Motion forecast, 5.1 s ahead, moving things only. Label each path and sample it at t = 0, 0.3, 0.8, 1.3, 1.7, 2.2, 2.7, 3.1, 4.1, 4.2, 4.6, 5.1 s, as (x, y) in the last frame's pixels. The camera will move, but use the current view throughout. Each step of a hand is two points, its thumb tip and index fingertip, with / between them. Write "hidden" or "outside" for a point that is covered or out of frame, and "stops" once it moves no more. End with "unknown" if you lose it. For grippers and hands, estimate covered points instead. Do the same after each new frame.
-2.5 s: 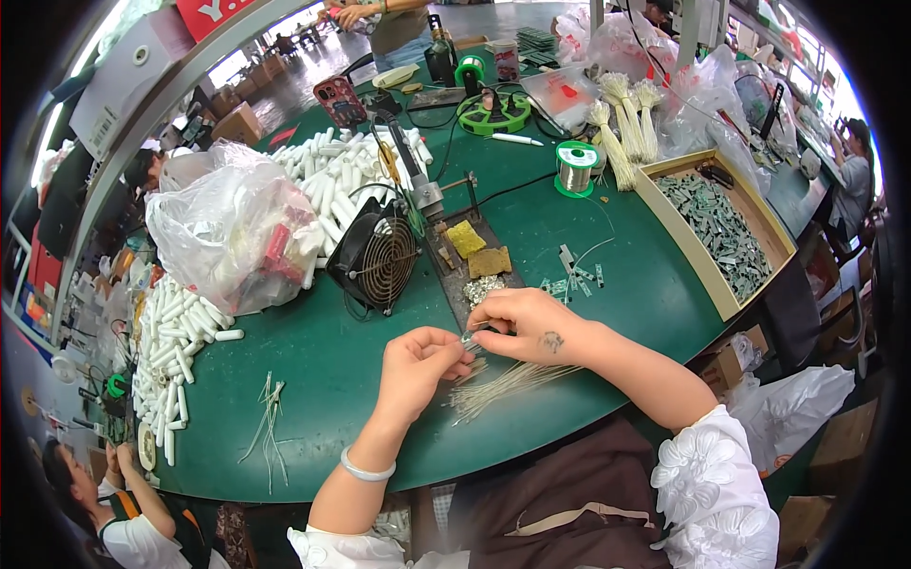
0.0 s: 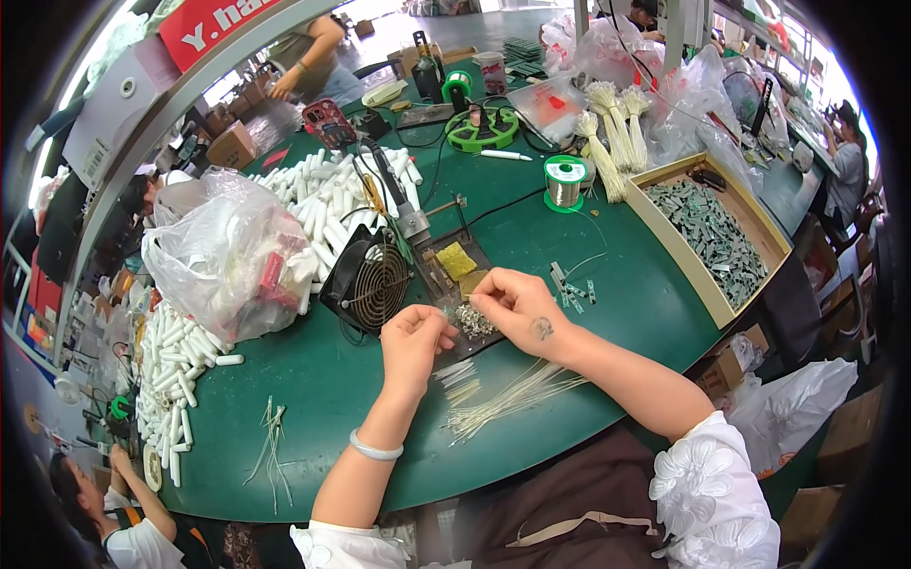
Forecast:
small green circuit board with white wires: (450, 313) (399, 391) (270, 421) hidden hidden hidden hidden hidden hidden hidden hidden hidden
small green circuit board: hidden hidden hidden hidden (494, 313) (482, 332) (481, 338) (475, 357) (466, 351) (465, 352) (463, 353) (453, 338)
left hand: (439, 316)/(444, 319) (389, 400)/(391, 403) (266, 425)/(264, 423) (369, 400)/(367, 391) (460, 383)/(453, 381) (460, 379)/(454, 378) (460, 378)/(455, 379) (458, 376)/(452, 366) (460, 361)/(456, 361) (458, 360)/(454, 361) (457, 360)/(453, 361) (447, 340)/(443, 342)
right hand: (476, 299)/(482, 300) (537, 280)/(544, 280) (553, 292)/(555, 289) (537, 283)/(543, 281) (500, 310)/(502, 306) (496, 331)/(490, 328) (491, 336)/(486, 331) (487, 345)/(486, 343) (476, 345)/(463, 336) (475, 346)/(463, 335) (475, 348)/(462, 334) (479, 318)/(483, 312)

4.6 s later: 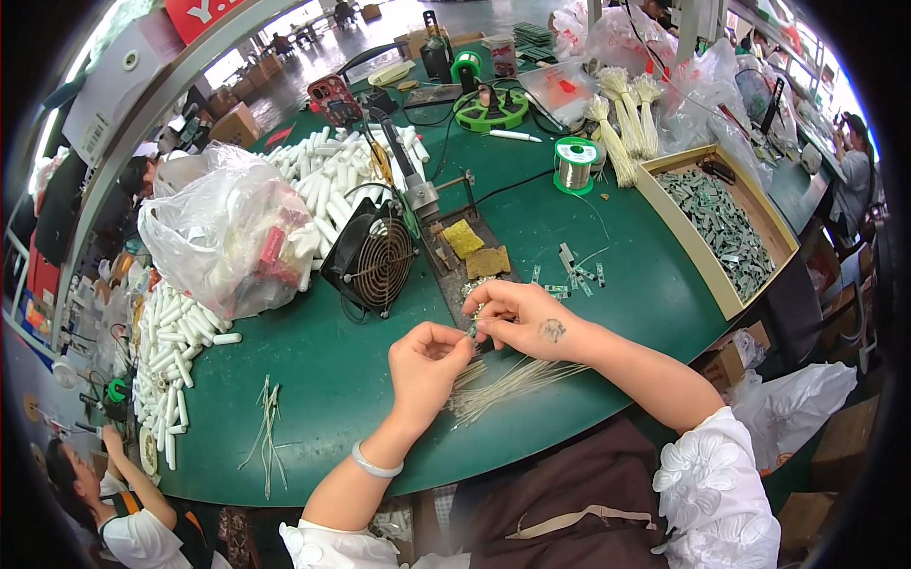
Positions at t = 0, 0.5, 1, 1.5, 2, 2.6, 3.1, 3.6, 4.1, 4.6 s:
small green circuit board: (473, 331) (462, 316) (463, 282) (461, 280) (458, 289) (446, 336) (428, 372) (410, 406) (394, 438) (442, 356)
long thin white wire: hidden hidden hidden hidden hidden hidden (495, 377) (483, 394) (436, 400) (430, 402)
left hand: (465, 339)/(461, 340) (455, 318)/(451, 320) (455, 290)/(451, 292) (454, 289)/(449, 291) (448, 296)/(445, 297) (436, 342)/(436, 342) (453, 400)/(453, 394) (446, 413)/(447, 406) (386, 445)/(383, 443) (429, 365)/(429, 360)
right hand: (485, 327)/(472, 312) (490, 296)/(494, 289) (478, 288)/(488, 287) (476, 287)/(485, 285) (481, 297)/(490, 298) (504, 374)/(508, 372) (496, 380)/(494, 371) (493, 383)/(491, 377) (497, 358)/(494, 354) (493, 361)/(491, 356)

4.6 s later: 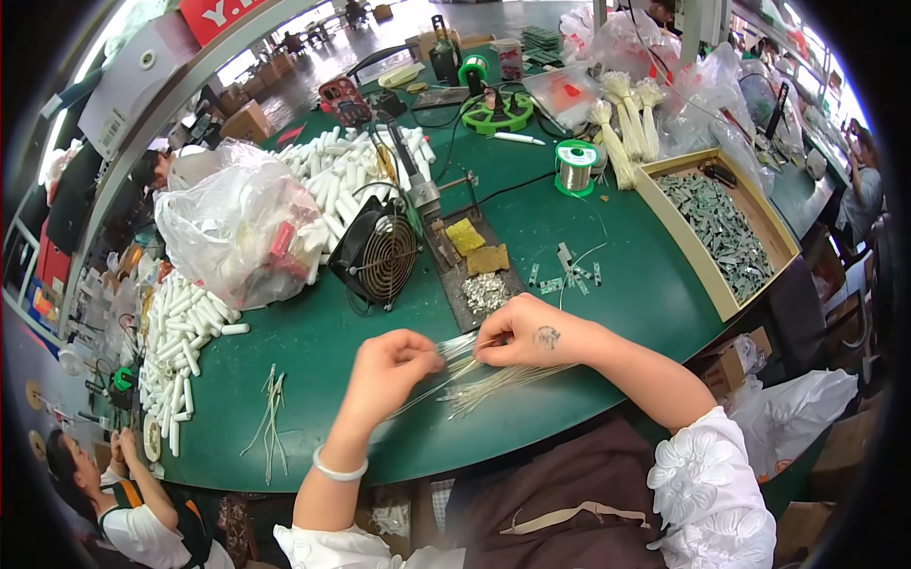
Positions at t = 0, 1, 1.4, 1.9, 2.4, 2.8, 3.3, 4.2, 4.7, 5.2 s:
small green circuit board: (440, 350) (470, 335) (467, 337) (467, 339) (466, 339) (466, 339) (465, 340) (466, 339) (465, 338) (468, 332)
long thin white wire: (427, 394) (445, 371) (440, 378) (442, 379) (441, 382) (447, 384) hidden hidden hidden hidden
left hand: (427, 359)/(427, 354) (462, 341)/(462, 335) (458, 340)/(463, 338) (458, 342)/(463, 339) (462, 343)/(463, 339) (463, 344)/(465, 338) (462, 346)/(464, 339) (461, 338)/(464, 339) (461, 337)/(465, 339) (462, 330)/(463, 332)
right hand: (488, 355)/(486, 351) (483, 328)/(480, 322) (482, 331)/(477, 325) (480, 339)/(477, 331) (479, 341)/(477, 329) (478, 344)/(479, 333) (478, 345)/(480, 333) (471, 334)/(478, 332) (472, 332)/(477, 331) (472, 323)/(479, 324)

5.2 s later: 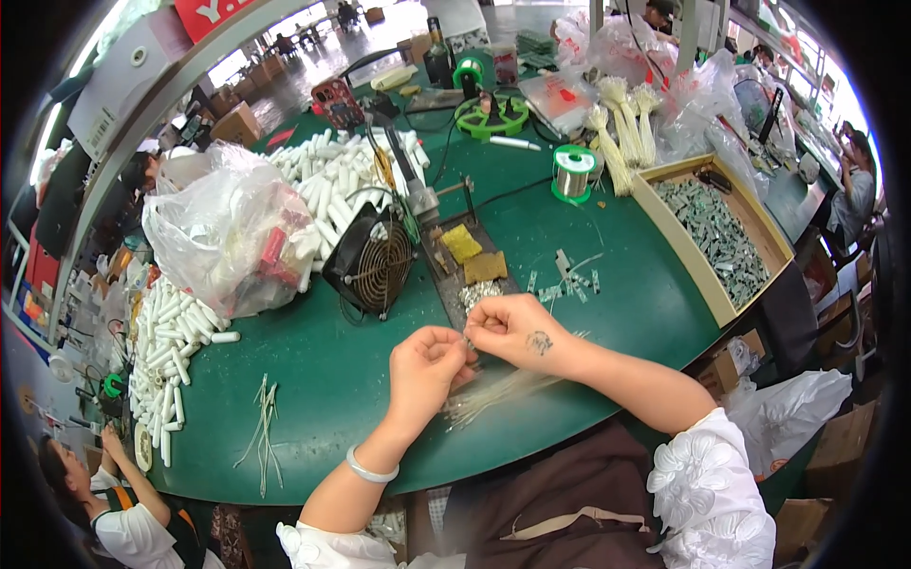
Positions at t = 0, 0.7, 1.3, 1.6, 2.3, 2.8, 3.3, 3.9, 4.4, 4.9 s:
small green circuit board: (467, 341) (463, 302) (463, 296) (463, 294) (459, 295) (458, 290) (421, 311) (443, 333) (460, 350) (447, 339)
left hand: (460, 340)/(462, 342) (456, 306)/(456, 313) (455, 297)/(455, 299) (456, 295)/(454, 298) (453, 294)/(450, 297) (454, 290)/(452, 294) (418, 319)/(417, 323) (440, 340)/(435, 342) (452, 358)/(449, 357) (445, 349)/(443, 351)
right hand: (471, 333)/(478, 334) (476, 298)/(485, 299) (470, 294)/(477, 292) (472, 293)/(480, 292) (473, 297)/(476, 294) (473, 293)/(478, 292) (486, 337)/(486, 334) (485, 358)/(488, 351) (479, 354)/(485, 343) (483, 353)/(480, 347)

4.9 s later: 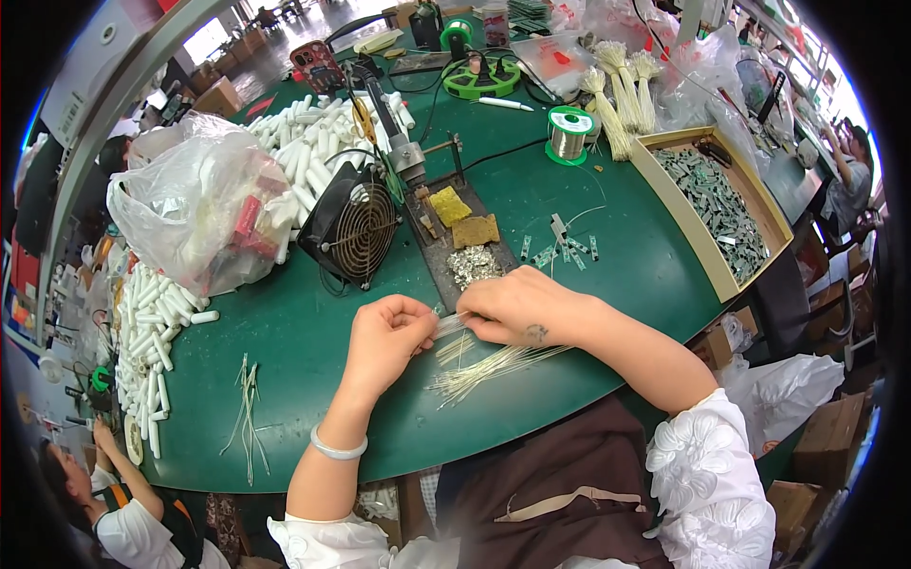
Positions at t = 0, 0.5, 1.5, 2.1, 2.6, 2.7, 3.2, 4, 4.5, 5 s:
small green circuit board: (436, 309) (441, 313) (453, 319) (451, 313) (447, 277) (446, 270) (448, 259) (444, 255) (439, 266) (261, 391)
piece of thin solder wire: (460, 316) (460, 311) (460, 300) (462, 302) (460, 280) (459, 276) (457, 254) (456, 247) (495, 203) (497, 227)
left hand: (435, 320)/(432, 322) (435, 320)/(433, 323) (446, 328)/(444, 326) (442, 318)/(440, 322) (441, 279)/(443, 284) (440, 270)/(443, 275) (438, 255)/(439, 258) (433, 251)/(436, 255) (431, 265)/(433, 273) (260, 397)/(261, 401)
right hand: (475, 323)/(472, 317) (473, 332)/(475, 325) (464, 316)/(468, 304) (460, 312)/(464, 307) (469, 272)/(479, 268) (470, 268)/(479, 265) (464, 259)/(473, 260) (463, 255)/(472, 255) (510, 213)/(512, 219) (535, 250)/(527, 239)

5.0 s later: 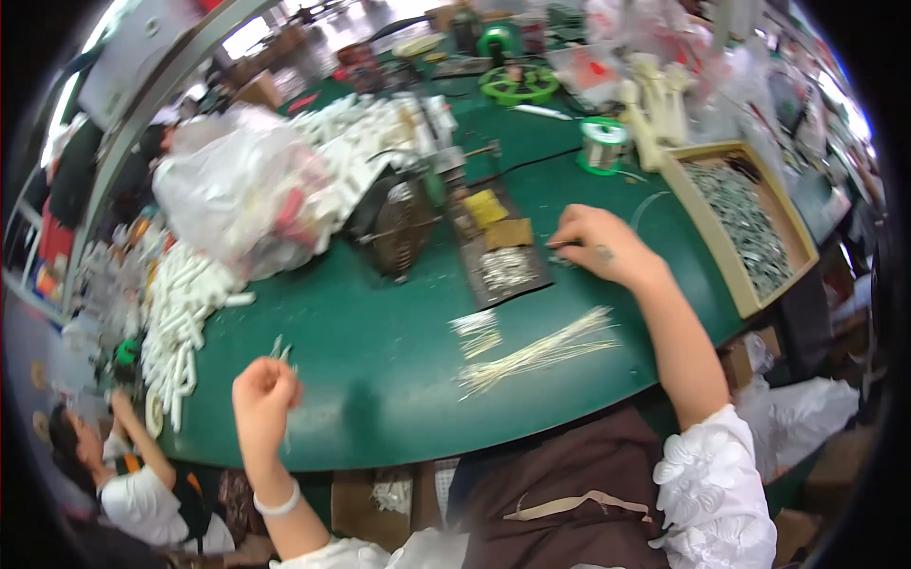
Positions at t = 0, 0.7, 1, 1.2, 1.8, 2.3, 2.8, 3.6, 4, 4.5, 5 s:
small green circuit board: hidden (522, 272) (519, 283) (513, 290) (502, 303) (495, 305) (494, 310) (492, 305) (492, 310) (485, 275) (487, 254)
piece of thin solder wire: (533, 230) (534, 257) (531, 270) (526, 271) (507, 287) (496, 286) (497, 291) (494, 292) (494, 292) (506, 263) (500, 252)
left hand: (292, 374)/(293, 378) (454, 345)/(452, 339) (492, 350)/(489, 345) (490, 348)/(487, 344) (481, 324)/(479, 318) (482, 318)/(479, 315) (485, 315)/(481, 313) (485, 315)/(480, 313) (484, 314)/(486, 313) (476, 278)/(479, 277) (476, 258)/(477, 259)
right hand: (568, 255)/(561, 244) (534, 272)/(529, 264) (528, 284)/(526, 278) (526, 287)/(525, 281) (514, 299)/(506, 292) (502, 303)/(496, 290) (501, 301)/(495, 290) (502, 303)/(493, 285) (500, 303)/(492, 278) (507, 270)/(514, 268) (505, 259)/(514, 257)

